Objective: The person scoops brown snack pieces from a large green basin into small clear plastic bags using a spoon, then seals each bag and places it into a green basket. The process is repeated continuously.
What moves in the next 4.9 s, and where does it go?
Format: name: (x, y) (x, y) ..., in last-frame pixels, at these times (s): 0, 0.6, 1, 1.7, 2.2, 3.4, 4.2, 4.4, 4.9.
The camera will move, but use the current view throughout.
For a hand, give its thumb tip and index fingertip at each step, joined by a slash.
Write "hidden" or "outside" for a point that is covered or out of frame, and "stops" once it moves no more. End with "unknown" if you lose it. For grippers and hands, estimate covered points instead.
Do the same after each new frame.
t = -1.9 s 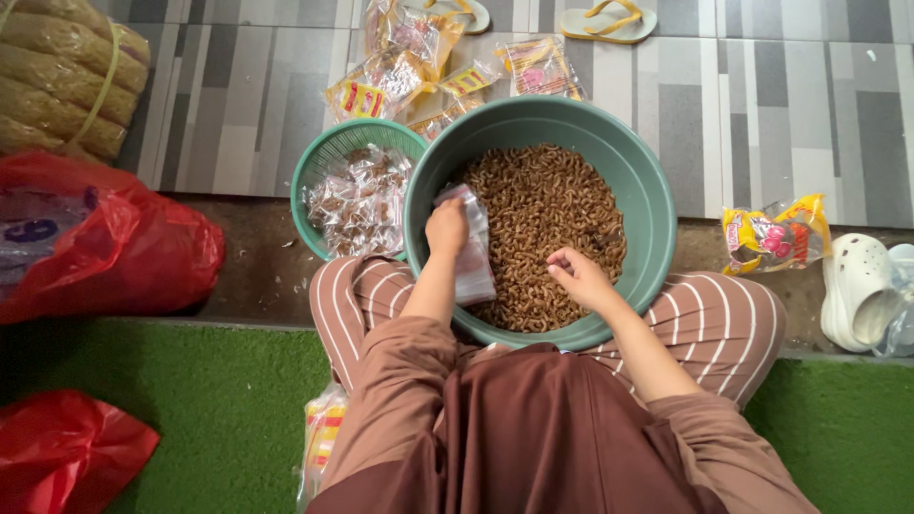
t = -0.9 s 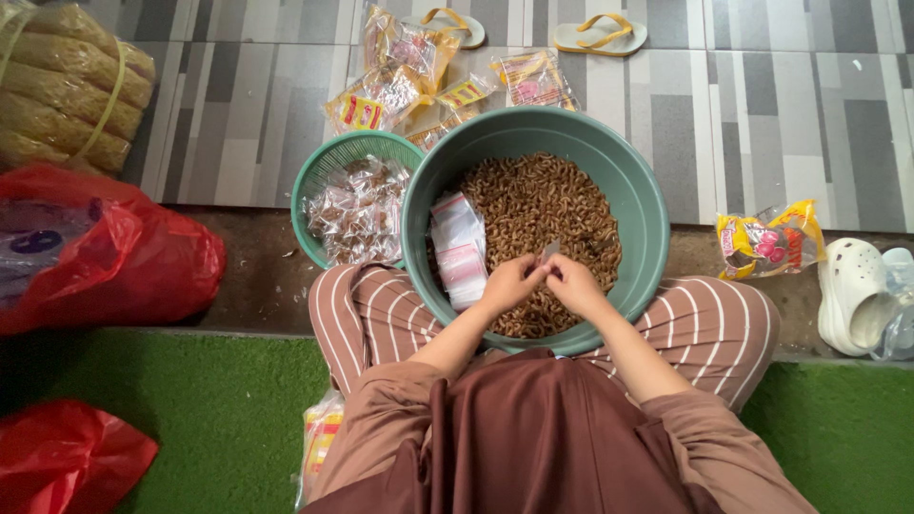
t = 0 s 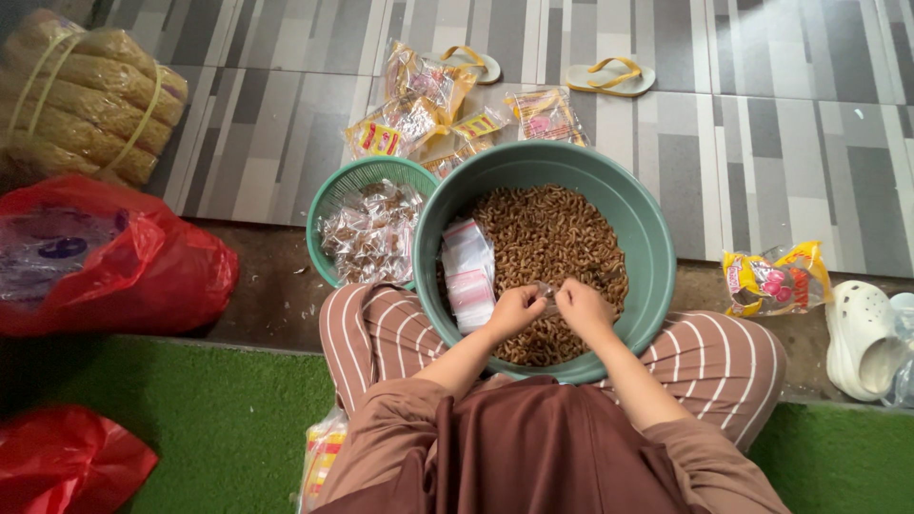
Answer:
small clear zip bag: (546, 293) (536, 282) (552, 304) (527, 289) (525, 287) (524, 291) (517, 294) (499, 290) (503, 297)
metal spoon: hidden hidden hidden hidden (615, 264) (596, 269) (603, 258) (600, 274) (586, 285)
left hand: (544, 302)/(538, 307) (550, 309)/(542, 307) (553, 326)/(562, 291) (542, 298)/(533, 283) (539, 291)/(531, 281) (538, 301)/(529, 279) (524, 284)/(519, 255) (489, 270)/(519, 243) (489, 269)/(527, 245)
right hand: (562, 290)/(564, 295) (554, 299)/(542, 284) (547, 314)/(545, 295) (604, 276)/(612, 268) (638, 255)/(633, 255) (633, 255)/(615, 260) (632, 248)/(624, 254) (628, 261)/(621, 265) (614, 268)/(606, 273)

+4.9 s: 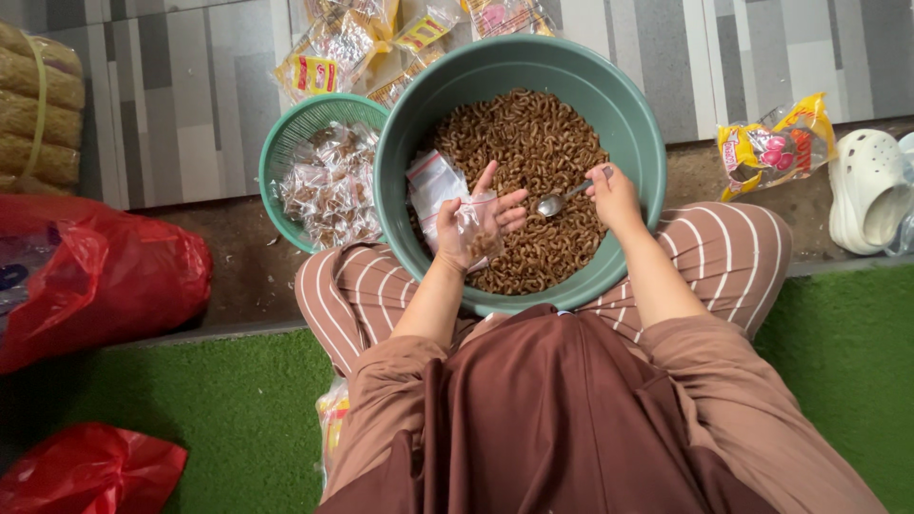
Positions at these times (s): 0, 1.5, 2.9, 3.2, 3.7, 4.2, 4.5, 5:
small clear zip bag: (478, 226) (504, 213) (519, 214) (517, 217) (516, 218) (517, 211) (418, 171) hidden
left hand: (456, 198)/(495, 163) (523, 224)/(504, 174) (503, 203)/(503, 203) (508, 205)/(507, 207) (509, 208)/(510, 209) (497, 198)/(499, 201) (391, 165)/(396, 168) (437, 204)/(432, 192)
right hand: (596, 169)/(590, 176) (518, 221)/(517, 211) (534, 208)/(531, 188) (530, 211)/(528, 196) (523, 215)/(529, 211) (537, 204)/(547, 203) (538, 205)/(543, 201) (533, 215)/(534, 209)

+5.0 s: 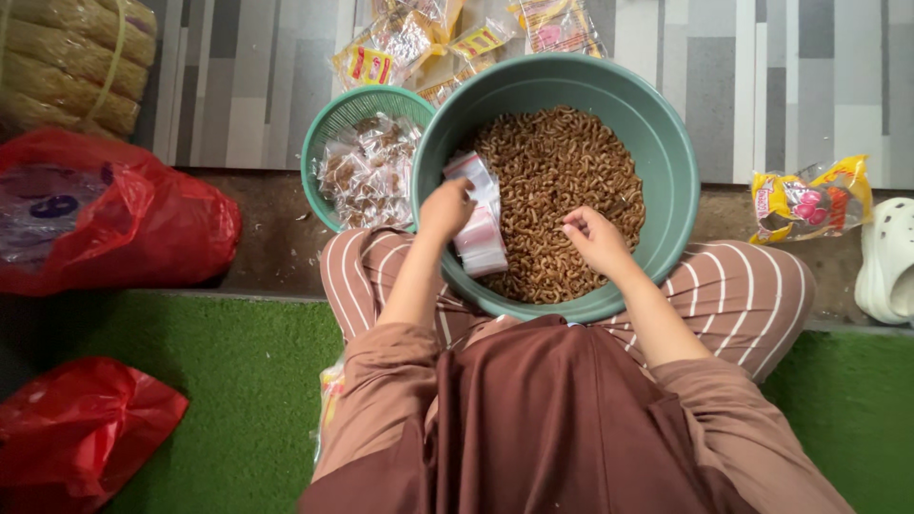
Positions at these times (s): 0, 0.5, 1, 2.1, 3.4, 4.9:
left hand: (473, 203)/(469, 191) (466, 211)/(463, 212) (520, 208)/(528, 210) (552, 238)/(557, 241) (550, 236)/(541, 218) (546, 224)/(530, 205)
right hand: (565, 229)/(567, 223) (562, 235)/(563, 230) (566, 219)/(562, 212) (555, 246)/(556, 250) (576, 241)/(580, 241) (628, 185)/(614, 196)

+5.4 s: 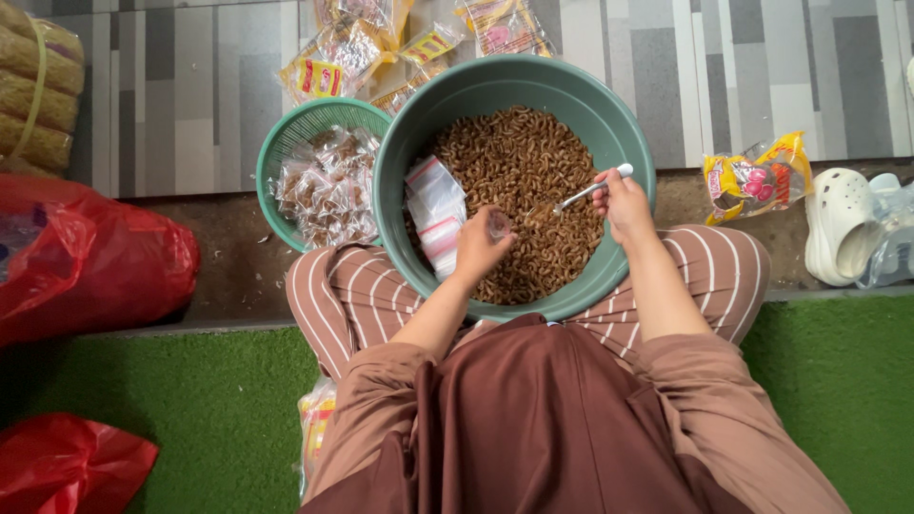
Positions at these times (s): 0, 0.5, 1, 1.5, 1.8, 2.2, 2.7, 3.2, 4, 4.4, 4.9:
small clear zip bag: (497, 224) (507, 228) (486, 236) (509, 228) (513, 223) (531, 220) (527, 223) (517, 219) (521, 216) (515, 222) (517, 223)
metal spoon: (580, 196) (544, 204) (585, 209) hidden hidden hidden hidden hidden hidden hidden hidden
left hand: (513, 234)/(500, 209) (522, 242)/(509, 208) (479, 214)/(499, 180) (528, 246)/(512, 193) (531, 252)/(502, 193) (524, 247)/(527, 230) (518, 232)/(525, 234) (512, 226)/(516, 228) (510, 232)/(510, 216) (517, 242)/(516, 223) (503, 224)/(511, 225)
right hand: (614, 170)/(599, 181) (570, 183)/(562, 190) (592, 193)/(592, 192) (553, 207)/(559, 182) (523, 233)/(526, 231) (542, 212)/(542, 211) (535, 215)/(533, 212) (529, 234)/(530, 237) (530, 230)/(529, 233) (528, 234)/(524, 235) (527, 239)/(527, 240)

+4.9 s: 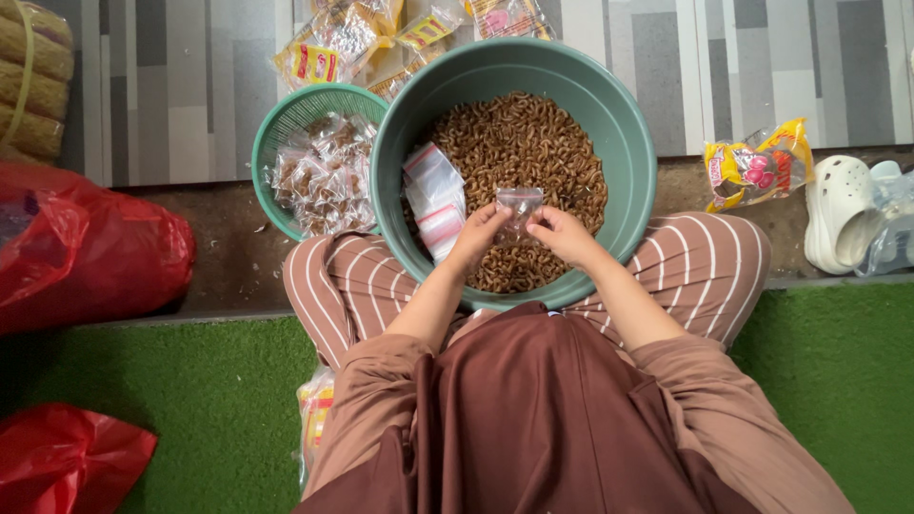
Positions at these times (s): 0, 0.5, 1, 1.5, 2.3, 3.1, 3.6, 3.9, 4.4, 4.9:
left hand: (504, 213)/(513, 215) (511, 218)/(519, 223) (510, 219)/(521, 226) (505, 211)/(508, 213) (505, 210)/(504, 207) (525, 235)/(524, 210) (504, 205)/(513, 205) (501, 198)/(511, 200) (489, 192)/(486, 196) (510, 211)/(510, 212)
right hand: (528, 229)/(528, 229) (525, 222)/(522, 218) (531, 208)/(524, 217) (526, 215)/(524, 217) (538, 204)/(540, 202) (548, 196)/(547, 197) (539, 202)/(538, 201) (538, 197)/(538, 195) (554, 194)/(552, 181) (528, 214)/(534, 210)

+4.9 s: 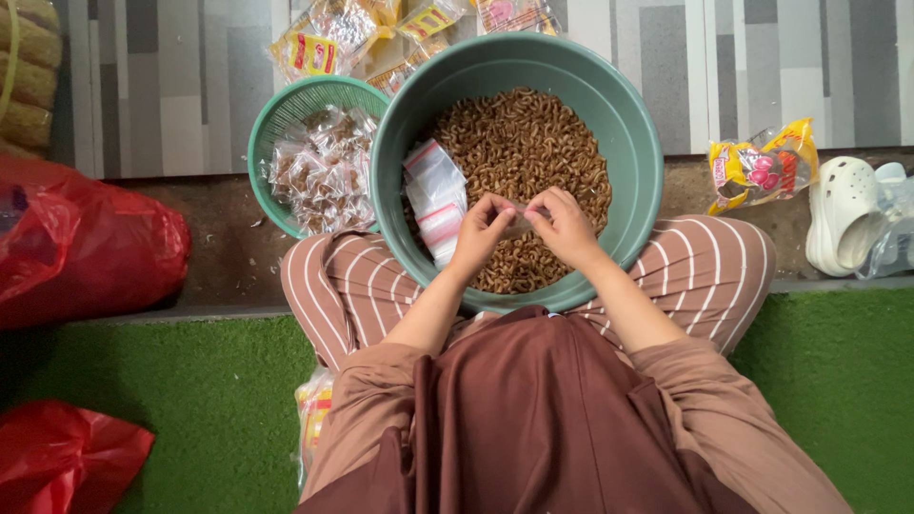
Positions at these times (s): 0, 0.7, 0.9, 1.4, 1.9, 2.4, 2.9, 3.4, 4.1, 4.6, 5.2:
small clear zip bag: (518, 218) (511, 217) (514, 211) (503, 189) (485, 188) (504, 218) (512, 212) (528, 221) (522, 207) (487, 205) (453, 197)
left hand: (511, 211)/(511, 212) (496, 207)/(498, 208) (496, 197)/(509, 199) (506, 216)/(505, 202) (480, 221)/(485, 201) (480, 215)/(487, 205) (493, 222)/(493, 205) (517, 224)/(514, 233) (532, 241)/(510, 195) (501, 207)/(490, 189) (456, 199)/(438, 159)
right hand: (529, 214)/(535, 210) (528, 221)/(533, 218) (537, 209)/(541, 209) (553, 193)/(552, 186) (538, 204)/(531, 189) (534, 223)/(531, 225) (542, 214)/(540, 218) (521, 235)/(522, 237) (538, 214)/(533, 206) (558, 216)/(578, 227) (590, 164)/(582, 166)

